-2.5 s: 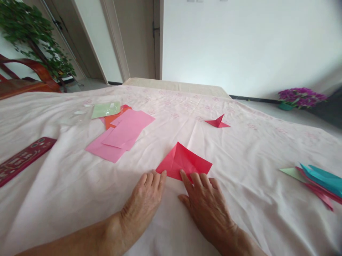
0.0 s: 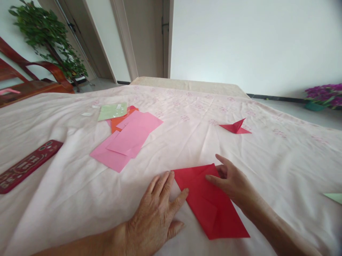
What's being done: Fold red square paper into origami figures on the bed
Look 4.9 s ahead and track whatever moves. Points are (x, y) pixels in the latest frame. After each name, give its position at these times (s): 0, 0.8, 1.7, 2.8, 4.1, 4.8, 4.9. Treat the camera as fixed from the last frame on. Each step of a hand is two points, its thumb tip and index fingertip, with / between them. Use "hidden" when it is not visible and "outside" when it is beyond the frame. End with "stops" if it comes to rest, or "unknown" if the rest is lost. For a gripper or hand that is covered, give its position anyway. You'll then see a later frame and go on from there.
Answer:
red square origami paper: (208, 201) (204, 203) (197, 202) stops
left hand: (185, 225)/(189, 189) (185, 225)/(190, 189) (180, 214)/(186, 187) (175, 197)/(180, 175) stops
right hand: (209, 171)/(215, 153) (218, 199)/(195, 184) (206, 206)/(194, 189) (206, 203)/(192, 192) stops

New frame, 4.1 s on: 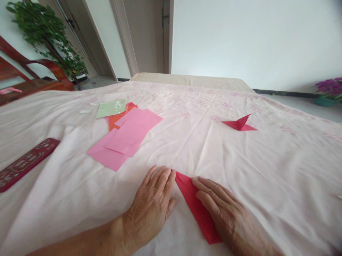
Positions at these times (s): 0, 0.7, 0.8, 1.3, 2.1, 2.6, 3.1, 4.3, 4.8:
red square origami paper: (198, 205) (197, 205) (197, 205) (198, 205) (203, 208) (207, 207) (209, 204) stops
left hand: (175, 197)/(177, 173) (174, 198)/(177, 174) (174, 198)/(177, 174) (174, 198)/(176, 175) (184, 205)/(183, 179) (189, 217)/(193, 185) (191, 224)/(197, 188) stops
right hand: (207, 205)/(193, 191) (207, 205)/(192, 192) (208, 205)/(192, 192) (208, 205)/(194, 193) (214, 209)/(200, 192) (218, 200)/(210, 195) (218, 193)/(210, 186) (218, 194)/(209, 188) (216, 186)/(209, 181)

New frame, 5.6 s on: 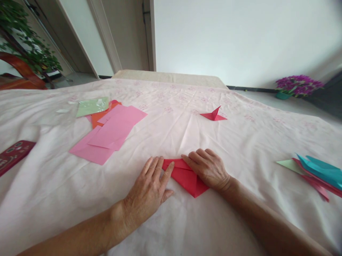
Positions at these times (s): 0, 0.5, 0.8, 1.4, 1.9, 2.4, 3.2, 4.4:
red square origami paper: (188, 176) (189, 176) (188, 176) (189, 176) (186, 174) (181, 171) (178, 170) (184, 171)
left hand: (172, 192)/(174, 165) (175, 194)/(174, 165) (175, 194)/(175, 165) (178, 197)/(177, 166) (178, 199)/(177, 167) (172, 197)/(171, 168) (175, 197)/(173, 164) (153, 183)/(157, 161)
right hand: (188, 161)/(184, 157) (193, 162)/(188, 156) (193, 164)/(191, 165) (192, 164)/(189, 162) (195, 162)/(184, 150) (174, 189)/(176, 162) (175, 187)/(177, 162) (195, 179)/(199, 159)

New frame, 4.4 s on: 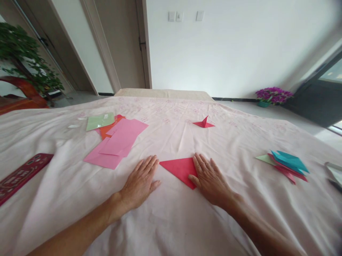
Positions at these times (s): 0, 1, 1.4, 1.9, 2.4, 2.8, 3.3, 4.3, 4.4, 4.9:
red square origami paper: (183, 170) (178, 169) (174, 161) (176, 157) (176, 154) (175, 154) (176, 154) (170, 151) stops
left hand: (158, 181)/(160, 162) (157, 172)/(164, 177) (151, 158)/(158, 159) (152, 162)/(160, 162) (150, 163)/(158, 160) (146, 164)/(156, 158) (154, 166)/(158, 159) (155, 158)/(156, 160) (155, 158)/(154, 160) (152, 158)/(152, 157)
right hand: (192, 175)/(194, 159) (196, 168)/(183, 156) (196, 171)/(183, 160) (182, 172)/(175, 170) (183, 165)/(182, 170) (183, 163)/(189, 167) (182, 168)/(180, 169) (186, 154)/(186, 157) (184, 153)/(188, 158) (183, 152)/(181, 147)

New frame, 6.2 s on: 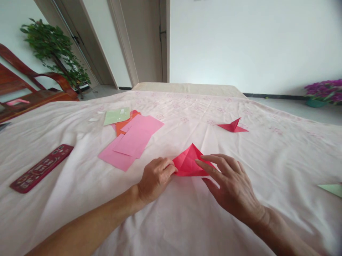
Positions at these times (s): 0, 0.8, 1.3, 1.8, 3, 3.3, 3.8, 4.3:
red square origami paper: (191, 163) (205, 177) (205, 174) (205, 171) stops
right hand: (207, 173)/(197, 160) (221, 202)/(209, 195) (216, 192)/(213, 200) (216, 187)/(225, 197) (219, 185)/(225, 193) (219, 186)/(225, 194) (219, 186)/(223, 193) (218, 185)/(222, 192)

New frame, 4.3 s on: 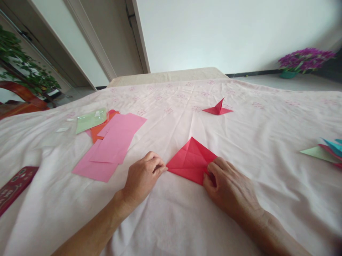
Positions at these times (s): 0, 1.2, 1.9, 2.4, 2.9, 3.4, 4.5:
left hand: (165, 167)/(162, 169) (163, 167)/(163, 167) (169, 183)/(178, 173) (158, 187)/(174, 173) (163, 168)/(164, 169) (164, 167)/(164, 169) (166, 167)/(163, 167)
right hand: (208, 174)/(213, 180) (209, 174)/(213, 179) (194, 186)/(184, 178) (194, 187)/(179, 175) (199, 181)/(185, 175) (208, 180)/(189, 168) (207, 180)/(190, 169)

